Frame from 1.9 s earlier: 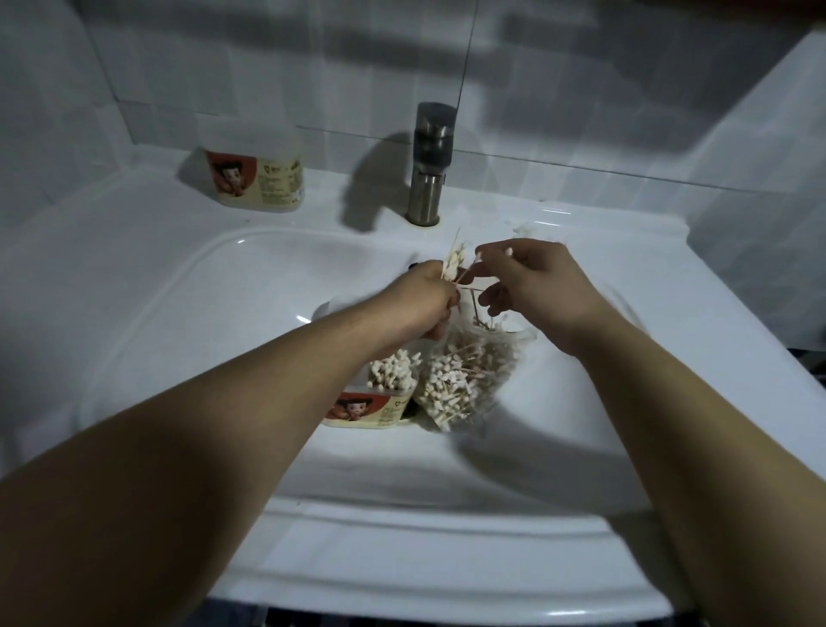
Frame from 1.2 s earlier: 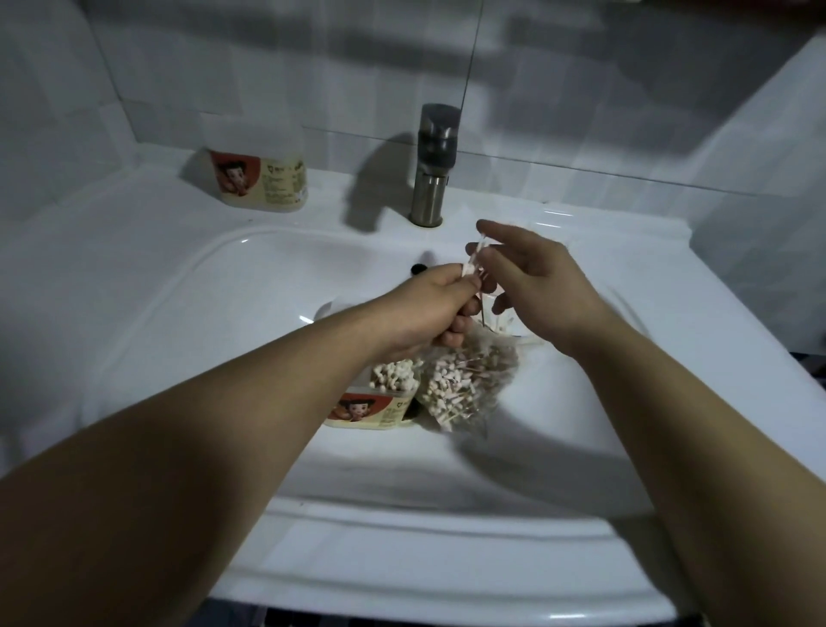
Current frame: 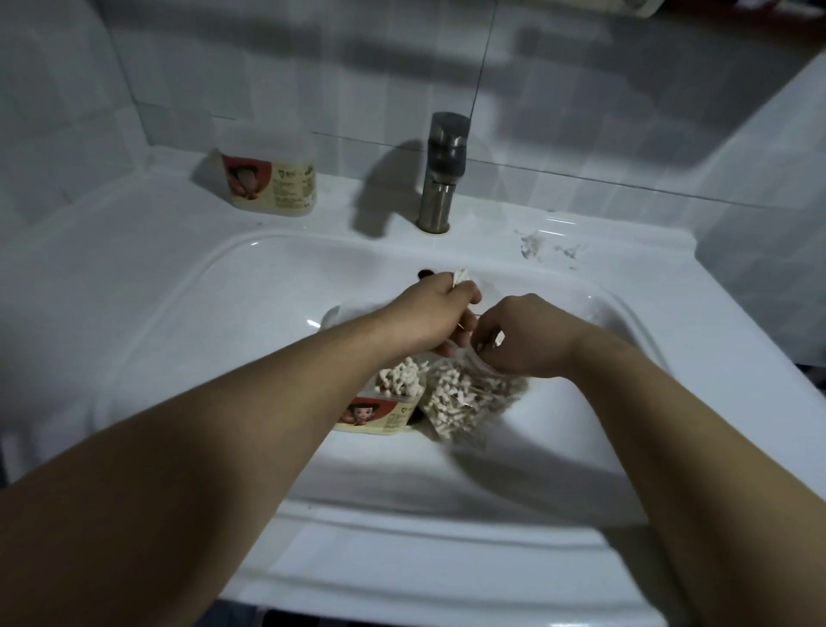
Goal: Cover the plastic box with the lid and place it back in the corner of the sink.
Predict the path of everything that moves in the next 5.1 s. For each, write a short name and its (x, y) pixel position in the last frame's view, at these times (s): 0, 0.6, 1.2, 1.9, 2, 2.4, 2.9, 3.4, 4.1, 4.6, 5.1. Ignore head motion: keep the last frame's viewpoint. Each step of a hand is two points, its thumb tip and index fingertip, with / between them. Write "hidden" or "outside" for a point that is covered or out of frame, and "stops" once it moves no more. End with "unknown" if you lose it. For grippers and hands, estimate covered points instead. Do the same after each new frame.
bundle of cotton swabs: (461, 279) (461, 290) (449, 287) (454, 295) (455, 295) (452, 294) (453, 295) (452, 295) (461, 302) (468, 292) (478, 303)
few wooden cotton swabs: hidden hidden hidden hidden hidden hidden hidden (503, 298) (506, 279) (496, 285) (506, 271)
left hand: (469, 286)/(479, 301) (468, 294)/(469, 317) (456, 289)/(458, 317) (459, 301)/(459, 320) (460, 303)/(461, 321) (459, 299)/(461, 320) (459, 300)/(461, 320) (460, 298)/(455, 320) (466, 304)/(465, 328) (477, 298)/(480, 319) (471, 316)/(480, 330)
right hand: (484, 348)/(478, 357) (483, 339)/(472, 341) (481, 327)/(476, 331) (464, 346)/(462, 343) (460, 349)/(467, 352) (466, 344)/(479, 353) (475, 352)/(489, 357) (497, 312)/(495, 311) (495, 287)/(492, 282) (486, 290)/(479, 286) (497, 274)/(494, 269)

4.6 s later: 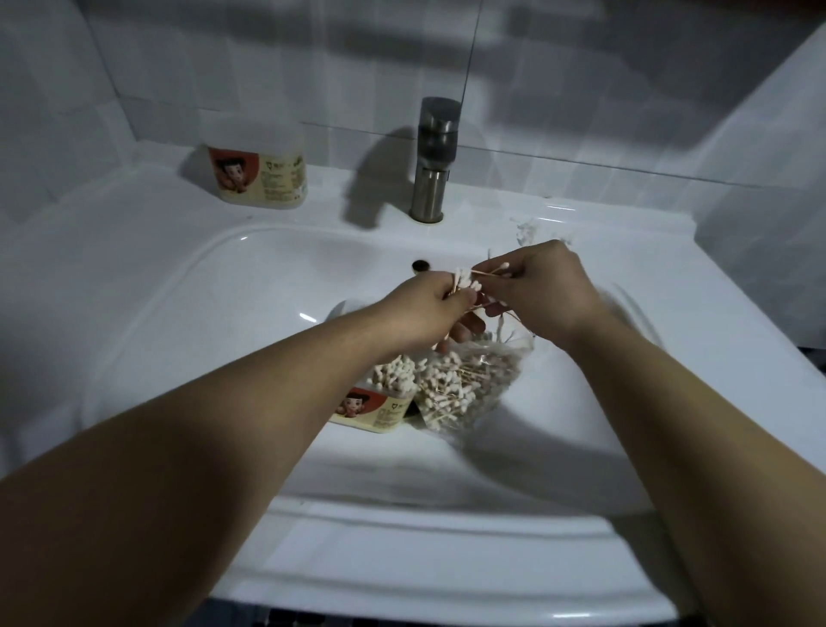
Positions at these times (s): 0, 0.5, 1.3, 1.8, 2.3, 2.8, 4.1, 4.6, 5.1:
bundle of cotton swabs: (462, 282) (473, 293) (457, 269) (432, 256) (413, 246) (410, 244) (425, 254) (430, 262) (421, 255)
few wooden cotton swabs: (490, 274) (500, 259) (496, 263) (490, 248) (482, 249) (456, 257) (470, 273) (467, 272) (476, 259)
left hand: (472, 288)/(476, 309) (466, 306)/(475, 320) (459, 275)/(468, 295) (459, 245)/(461, 275) (446, 239)/(446, 250) (441, 231)/(454, 248) (447, 259)/(452, 276) (455, 280)/(473, 289) (458, 258)/(453, 274)
right hand: (481, 279)/(474, 275) (492, 263)/(488, 257) (485, 268)/(476, 261) (480, 258)/(474, 248) (474, 259)/(473, 250) (458, 270)/(461, 270) (469, 280)/(456, 265) (484, 275)/(473, 256) (472, 266)/(465, 256)

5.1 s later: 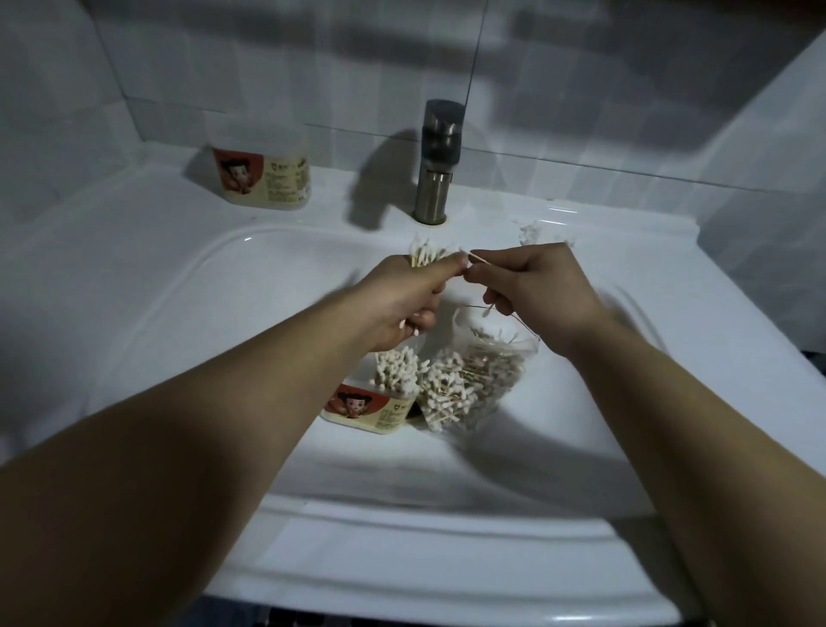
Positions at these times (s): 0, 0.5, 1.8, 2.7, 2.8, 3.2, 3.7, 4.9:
bundle of cotton swabs: (425, 256) (401, 236) (449, 269) (439, 308) (439, 308) (441, 279) (441, 281) (423, 298)
left hand: (461, 259)/(457, 275) (421, 238)/(430, 253) (471, 281)/(477, 295) (464, 282)/(471, 289) (466, 282)/(471, 288) (469, 293)/(482, 296) (468, 300)/(486, 303) (464, 273)/(452, 292)
right hand: (475, 268)/(468, 257) (478, 247)/(461, 275) (487, 273)/(494, 254) (433, 344)/(439, 233) (434, 339)/(441, 230) (430, 334)/(433, 246) (431, 337)/(426, 261) (474, 354)/(464, 348)

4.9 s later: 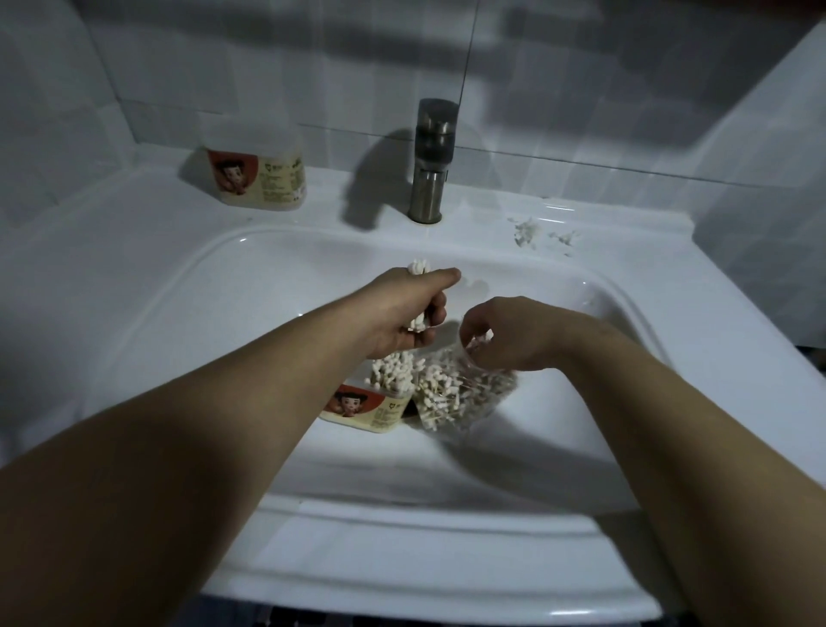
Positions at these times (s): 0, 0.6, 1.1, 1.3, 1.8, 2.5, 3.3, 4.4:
bundle of cotton swabs: (418, 297) (427, 299) (432, 298) (432, 298) (440, 283) (441, 295) (438, 293) (434, 286)
left hand: (459, 272)/(447, 291) (467, 281)/(454, 295) (475, 277)/(475, 290) (475, 277)/(474, 293) (472, 290)/(468, 310) (468, 306)/(459, 319) (464, 307)/(456, 320) (469, 297)/(456, 310)
right hand: (470, 353)/(460, 347) (478, 352)/(464, 336) (484, 336)/(479, 337) (475, 341)/(477, 345) (474, 337)/(476, 342) (469, 345)/(469, 341) (478, 327)/(467, 325) (493, 303)/(490, 295)

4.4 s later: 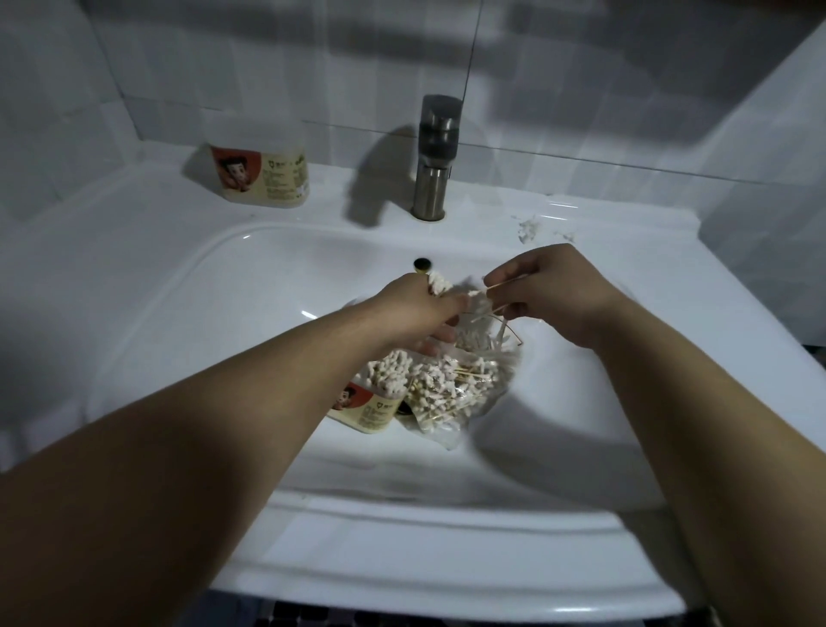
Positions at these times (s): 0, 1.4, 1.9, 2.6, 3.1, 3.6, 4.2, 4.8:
bundle of cotton swabs: (438, 283) (435, 268) (435, 270) (452, 273) (436, 270) (440, 277) (446, 277) (440, 286)
few wooden cotton swabs: (493, 300) (482, 292) (482, 283) (489, 280) (495, 280) (493, 287) (485, 272) (483, 275)
left hand: (472, 294)/(459, 307) (456, 260)/(458, 285) (465, 296)/(456, 289) (472, 274)/(476, 306) (452, 267)/(452, 300) (463, 278)/(466, 303) (462, 273)/(461, 308) (460, 267)/(480, 289)
right hand: (496, 300)/(493, 292) (492, 290)/(487, 283) (490, 285)/(488, 275) (489, 279)/(489, 269) (503, 276)/(493, 270) (486, 295)/(486, 274) (480, 280)/(475, 267) (481, 268)/(476, 255)

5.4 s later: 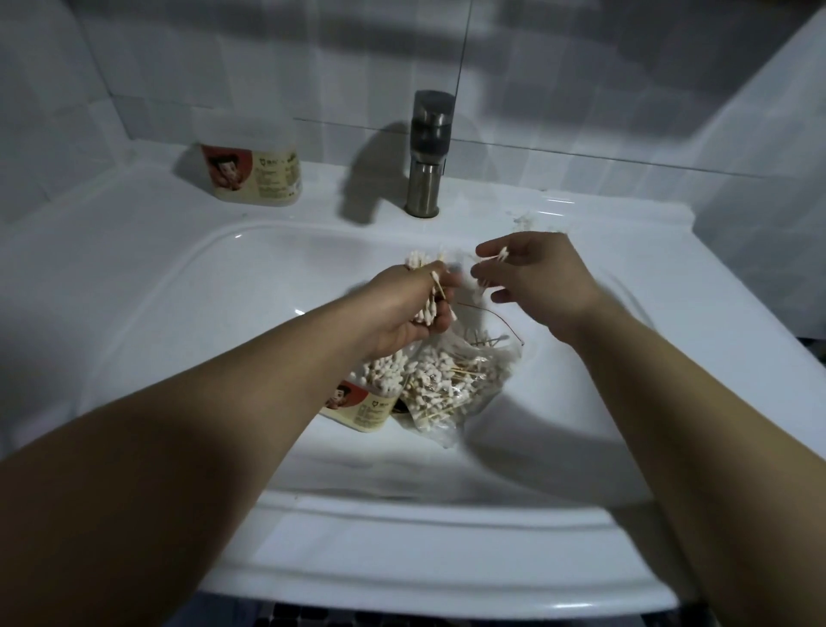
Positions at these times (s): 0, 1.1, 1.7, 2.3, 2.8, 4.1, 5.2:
bundle of cotton swabs: (426, 290) (437, 283) (440, 288) (439, 297) (442, 298) (415, 280) (428, 289)
few wooden cotton swabs: (494, 265) (481, 264) (474, 260) (492, 257) (471, 279) hidden hidden
left hand: (447, 270)/(460, 283) (456, 277)/(469, 289) (458, 292)/(472, 300) (460, 287)/(470, 299) (463, 290)/(474, 306) (434, 250)/(438, 273) (451, 259)/(452, 285)
right hand: (480, 270)/(480, 253) (468, 271)/(470, 258) (477, 266)/(476, 247) (495, 257)/(495, 230) (468, 265)/(468, 254) (477, 322)/(456, 317) (477, 324)/(479, 332)

